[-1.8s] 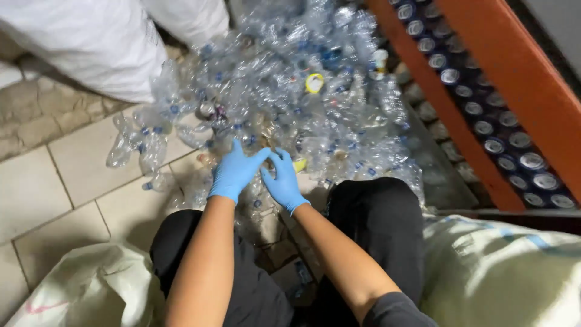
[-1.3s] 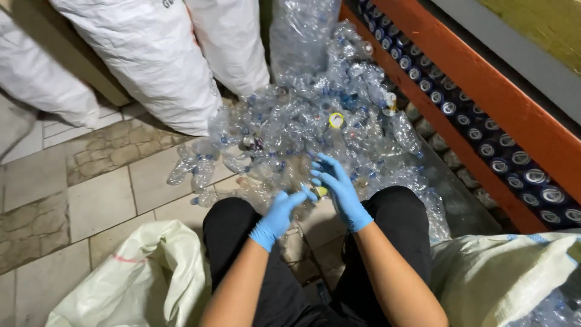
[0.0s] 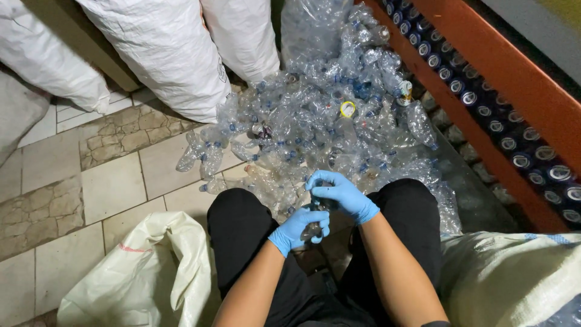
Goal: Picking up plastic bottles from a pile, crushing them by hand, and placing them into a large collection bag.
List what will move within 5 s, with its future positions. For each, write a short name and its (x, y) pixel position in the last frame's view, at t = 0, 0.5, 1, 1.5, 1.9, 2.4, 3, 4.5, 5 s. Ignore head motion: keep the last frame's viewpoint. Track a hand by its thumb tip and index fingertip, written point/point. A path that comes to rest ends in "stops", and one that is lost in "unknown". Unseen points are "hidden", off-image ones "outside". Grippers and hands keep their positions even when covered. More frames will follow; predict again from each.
small clear bottle with blue neck ring: (315, 218) (309, 199) (179, 217) (99, 263) hidden hidden hidden hidden hidden
clear plastic bottle with blue top: hidden hidden hidden hidden hidden hidden (296, 211) (323, 178) (313, 186)
left hand: (327, 212)/(328, 216) (339, 209)/(333, 199) (181, 228)/(175, 227) (112, 277)/(79, 273) (113, 277)/(72, 273) (222, 208)/(193, 184) (292, 122)/(280, 108) (316, 207)/(297, 154) (319, 217)/(293, 166)
right hand: (312, 190)/(310, 188) (307, 187)/(309, 181) (324, 160)/(315, 157) (316, 158)/(310, 157) (322, 156)/(316, 156) (321, 162)/(319, 163) (309, 220)/(312, 220) (331, 168)/(322, 157) (318, 191)/(318, 205)

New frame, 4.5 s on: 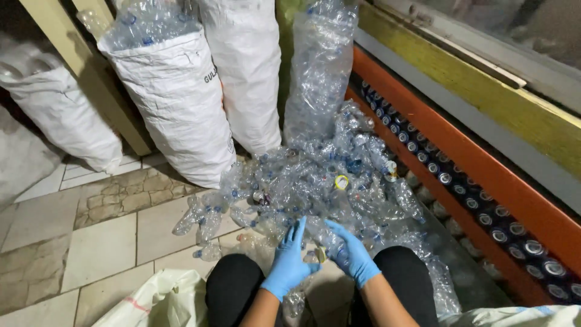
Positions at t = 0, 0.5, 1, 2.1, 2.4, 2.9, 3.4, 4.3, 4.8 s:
clear plastic bottle with blue top: (325, 240) (317, 247) (318, 267) (326, 283) (315, 278) (310, 279) (327, 299) (340, 300) (320, 281)
left hand: (319, 268)/(302, 216) (322, 278)/(298, 226) (310, 280)/(337, 285) (330, 298)/(340, 299) (322, 298)/(325, 290) (325, 297)/(329, 293) (324, 315)/(336, 319) (345, 317)/(351, 311) (332, 301)/(336, 288)
right hand: (333, 230)/(324, 220) (321, 252)/(321, 265) (342, 234)/(328, 220) (329, 250)/(320, 250) (312, 260)/(311, 258) (308, 260)/(314, 260) (338, 262)/(314, 254) (337, 244)/(331, 263) (310, 246)/(316, 261)

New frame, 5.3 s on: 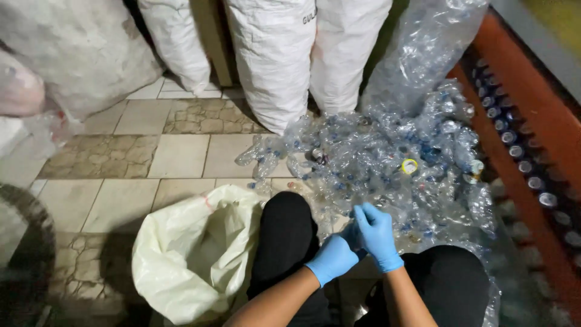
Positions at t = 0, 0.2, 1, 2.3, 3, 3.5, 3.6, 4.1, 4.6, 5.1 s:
clear plastic bottle with blue top: (353, 237) (324, 225) hidden hidden hidden hidden hidden hidden hidden hidden
clear plastic bottle with blue neck ring: hidden hidden hidden hidden (357, 169) (387, 258) (385, 259) (363, 239) (381, 250) (376, 254)
left hand: (367, 251)/(360, 248) (327, 246)/(316, 240) (213, 233)/(186, 209) (355, 177)/(347, 162) (373, 200)/(363, 176) (360, 256)/(402, 290) (363, 255)/(394, 285) (367, 254)/(359, 240) (373, 255)/(381, 264) (368, 261)/(373, 270)
right hand: (355, 210)/(360, 225) (335, 194)/(333, 214) (306, 170)/(300, 153) (321, 245)/(324, 244) (359, 218)/(360, 208) (429, 234)/(395, 205) (414, 228)/(396, 223) (371, 218)/(378, 220) (413, 224)/(389, 226) (403, 208)/(398, 218)

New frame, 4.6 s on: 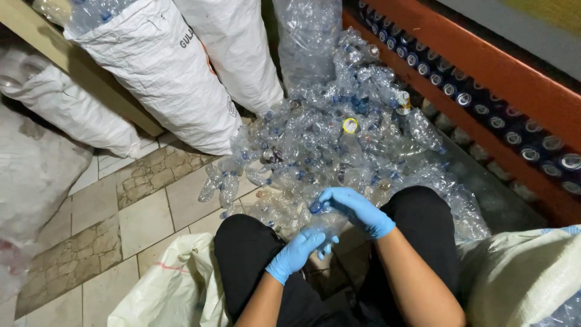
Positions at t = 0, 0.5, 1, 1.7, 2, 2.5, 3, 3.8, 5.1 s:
clear plastic bottle with blue neck ring: (323, 228) (322, 234) (319, 225) (326, 242) (327, 233) (312, 234) (256, 220) hidden hidden
left hand: (322, 234)/(335, 238) (322, 241)/(331, 247) (326, 235)/(320, 234) (326, 240)/(327, 268) (342, 251)/(335, 254) (330, 229)/(330, 231) (267, 222)/(269, 229) (156, 290)/(128, 287) (266, 150)/(262, 138)
right hand: (334, 194)/(318, 205) (323, 183)/(322, 194) (312, 187)/(314, 197) (347, 181)/(323, 206) (316, 187)/(316, 208) (301, 201)/(312, 212) (321, 189)/(314, 179) (323, 187)/(314, 181) (281, 211)/(284, 208)

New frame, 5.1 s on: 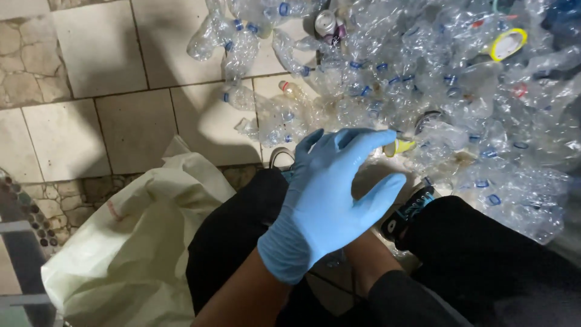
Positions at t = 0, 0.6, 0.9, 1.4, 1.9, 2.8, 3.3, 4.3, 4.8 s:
clear plastic bottle with green top: hidden hidden (447, 133) outside outside (383, 276) (330, 306) hidden hidden
left hand: (394, 183)/(395, 139) (434, 172)/(433, 122) (467, 257)/(407, 165) outside outside (394, 268)/(398, 245) outside/(353, 304) outside (328, 296)/(341, 260)
right hand: (311, 159)/(315, 150) (353, 164)/(362, 141) (398, 205)/(452, 130) outside/(489, 306) outside (380, 261)/(387, 260) (435, 292)/(426, 258) (406, 285)/(391, 265) (378, 170)/(374, 170)

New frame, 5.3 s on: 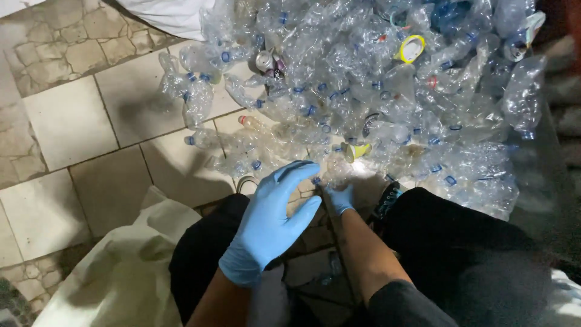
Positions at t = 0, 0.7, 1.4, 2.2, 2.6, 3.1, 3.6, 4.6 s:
crumpled clear bottle with blue top: (337, 174) (320, 208) hidden hidden hidden hidden hidden hidden
left hand: (320, 199)/(320, 168) (319, 213)/(320, 185) (341, 241)/(325, 229) (342, 286)/(347, 250) (354, 299)/(363, 274) (347, 269)/(356, 253) (332, 254)/(356, 253) (357, 280)/(359, 281)
right hand: (346, 176)/(345, 181) (324, 171)/(336, 168) (343, 253)/(348, 211) (367, 255)/(360, 235) (368, 246)/(368, 229) (356, 257)/(362, 223) (363, 265)/(354, 235) (374, 267)/(355, 229)

